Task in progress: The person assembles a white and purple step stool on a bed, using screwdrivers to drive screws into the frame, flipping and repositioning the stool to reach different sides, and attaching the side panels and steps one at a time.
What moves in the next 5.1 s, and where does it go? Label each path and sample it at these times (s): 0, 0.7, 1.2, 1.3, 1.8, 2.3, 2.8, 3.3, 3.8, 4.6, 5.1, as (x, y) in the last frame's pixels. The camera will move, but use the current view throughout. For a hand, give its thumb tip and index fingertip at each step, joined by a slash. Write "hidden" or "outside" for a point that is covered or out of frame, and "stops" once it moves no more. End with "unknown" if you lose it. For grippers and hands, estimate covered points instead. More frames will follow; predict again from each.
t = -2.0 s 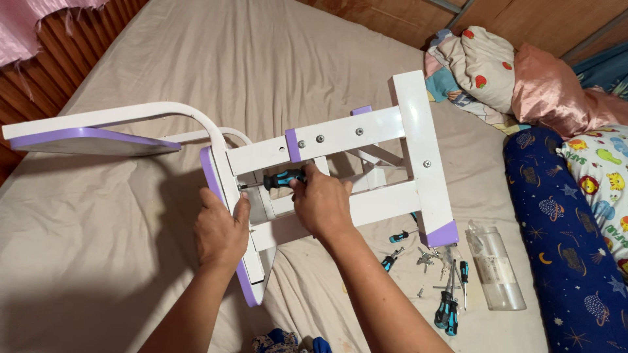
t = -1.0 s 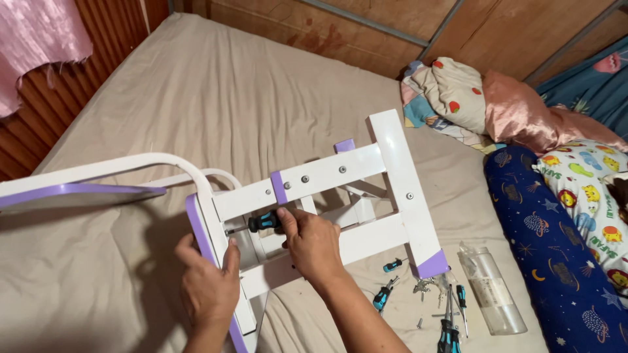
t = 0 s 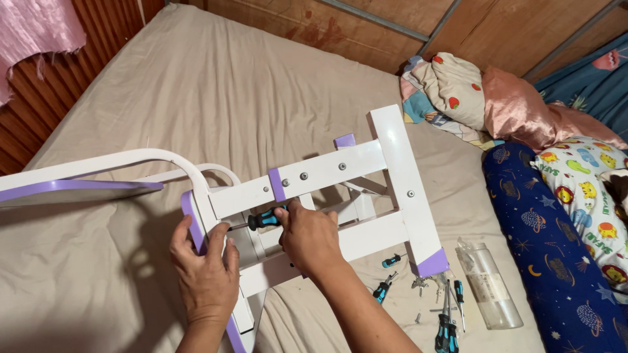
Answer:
right hand: (277, 207)/(286, 218) (281, 216)/(283, 213) (273, 212)/(282, 220) (278, 216)/(280, 210) (275, 211)/(282, 213) (262, 209)/(270, 230) (272, 229)/(278, 220) (258, 213)/(274, 240) (275, 227)/(274, 219) (271, 220)/(273, 220) (267, 246)/(268, 210)

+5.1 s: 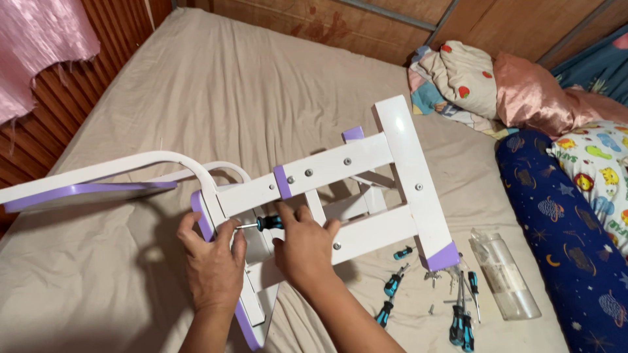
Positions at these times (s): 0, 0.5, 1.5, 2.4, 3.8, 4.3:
white and purple chair-like step stool: (313, 199) (314, 190) (324, 168) (320, 164) (324, 182) (317, 196)
short black and teal screwdriver: (270, 223) (249, 220) (291, 269) hidden (305, 261) (293, 268)
silver screw: (431, 309) (431, 309) (431, 309) (417, 295) hidden hidden
left hand: (242, 235)/(235, 223) (245, 228)/(241, 218) (272, 201)/(265, 186) (263, 201)/(259, 186) (250, 220)/(235, 197) (236, 241)/(223, 224)
right hand: (279, 241)/(278, 206) (279, 228)/(276, 224) (296, 291)/(298, 279) (404, 287)/(418, 296) (298, 235)/(295, 233) (278, 241)/(272, 246)

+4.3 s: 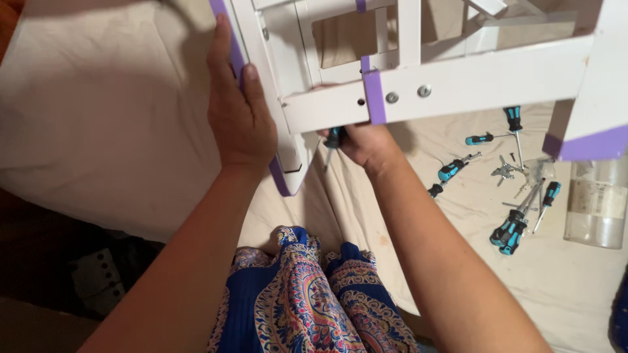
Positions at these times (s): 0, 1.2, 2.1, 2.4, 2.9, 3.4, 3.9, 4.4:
white and purple chair-like step stool: (408, 34) outside outside outside outside outside (390, 17) (385, 47)
short black and teal screwdriver: (335, 138) (338, 158) (343, 153) (342, 154) (339, 157) (333, 169) (333, 172) (324, 177)
left hand: (247, 68)/(224, 30) (291, 14)/outside (313, 129)/(289, 109) (311, 131)/(290, 108) (305, 135)/(294, 115) (300, 138)/(290, 119) (298, 143)/(290, 130) (301, 146)/(289, 128)
right hand: (324, 95)/(317, 99) (324, 101)/(328, 114) (323, 101)/(327, 95) (324, 102)/(328, 96) (325, 104)/(326, 100) (310, 113)/(320, 107) (317, 118)/(318, 100) (308, 123)/(315, 105)

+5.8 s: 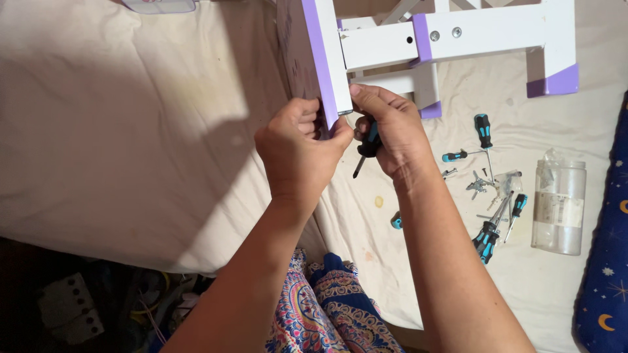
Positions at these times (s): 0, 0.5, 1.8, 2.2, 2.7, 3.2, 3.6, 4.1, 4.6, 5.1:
white and purple chair-like step stool: (440, 5) (439, 0) (440, 25) (435, 17) outside outside outside outside (448, 21) outside
short black and teal screwdriver: (370, 142) (371, 143) (361, 159) (357, 151) (353, 149) (361, 144) (358, 144) (362, 143) (369, 142) (389, 134)
silver screw: hidden hidden (348, 93) (342, 91) (349, 82) hidden hidden hidden hidden (366, 90)
left hand: (344, 115)/(322, 103) (340, 125)/(342, 93) (338, 128)/(322, 68) (342, 113)/(316, 51) (344, 107)/(317, 45) (343, 119)/(316, 54) (340, 118)/(318, 57) (351, 108)/(297, 43) (356, 125)/(317, 64) (348, 130)/(324, 68)
right hand: (356, 90)/(351, 94) (350, 87)/(354, 110) (344, 108)/(345, 88) (331, 102)/(337, 88) (340, 91)/(345, 80) (338, 95)/(345, 88) (341, 89)/(343, 80) (346, 86)/(343, 74) (361, 81)/(353, 94) (383, 92)/(379, 88)

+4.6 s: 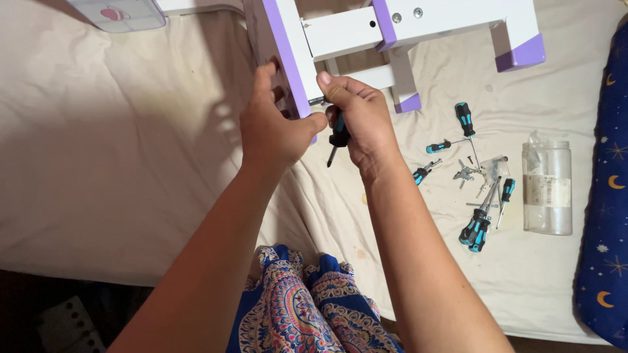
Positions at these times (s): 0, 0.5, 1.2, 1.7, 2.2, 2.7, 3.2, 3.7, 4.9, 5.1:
white and purple chair-like step stool: (397, 3) outside outside outside outside outside outside outside outside outside
short black and teal screwdriver: (339, 132) (358, 122) (352, 192) (351, 217) (350, 195) (359, 123) (362, 186) (411, 229) (383, 161) (340, 138)
silver screw: hidden (330, 82) hidden hidden hidden (362, 81) hidden hidden (378, 123) (327, 90)
left hand: (323, 117)/(278, 60) (315, 123)/(284, 63) (316, 147)/(318, 100) (281, 136)/(283, 123) (327, 106)/(329, 70) (318, 33)/(288, 28) (311, 45)/(288, 47) (309, 38)/(294, 48) (315, 81)/(290, 55) (308, 80)/(284, 57)
right hand: (322, 72)/(318, 87) (346, 82)/(342, 78) (356, 157)/(354, 171) (358, 182)/(342, 191) (351, 160)/(351, 158) (374, 71)/(366, 71) (389, 164)/(379, 171) (417, 203)/(416, 202) (387, 123)/(387, 118) (339, 90)/(339, 87)

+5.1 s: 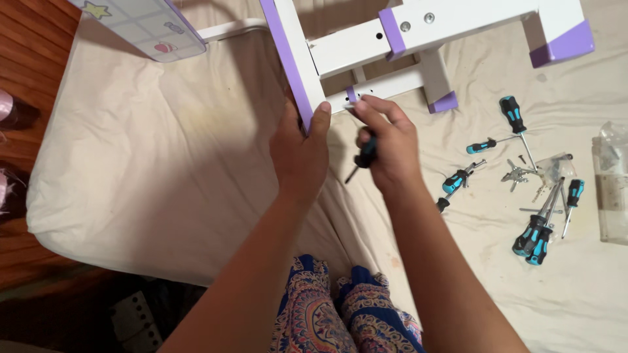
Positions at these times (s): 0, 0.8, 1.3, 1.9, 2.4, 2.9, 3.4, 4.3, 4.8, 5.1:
white and purple chair-like step stool: (400, 4) outside outside outside (394, 35) outside outside outside stops
short black and teal screwdriver: (366, 154) (349, 145) (353, 135) (350, 137) (360, 115) (353, 143) (359, 126) (378, 75) (376, 69) (377, 66)
silver screw: (349, 107) hidden hidden hidden hidden hidden hidden (330, 70) stops
left hand: (326, 103)/(303, 83) (323, 98)/(306, 72) (329, 113)/(316, 83) (322, 117)/(318, 88) (324, 123)/(314, 94) (322, 49)/(301, 74) (332, 58)/(311, 59) stops
right hand: (361, 107)/(363, 103) (327, 87)/(328, 75) (312, 88)/(322, 82) (325, 90)/(328, 78) (325, 93)/(328, 81) (331, 102)/(326, 79) (354, 81)/(337, 68) (406, 63)/(398, 54) (400, 47)/(391, 44) (399, 32)/(381, 50)

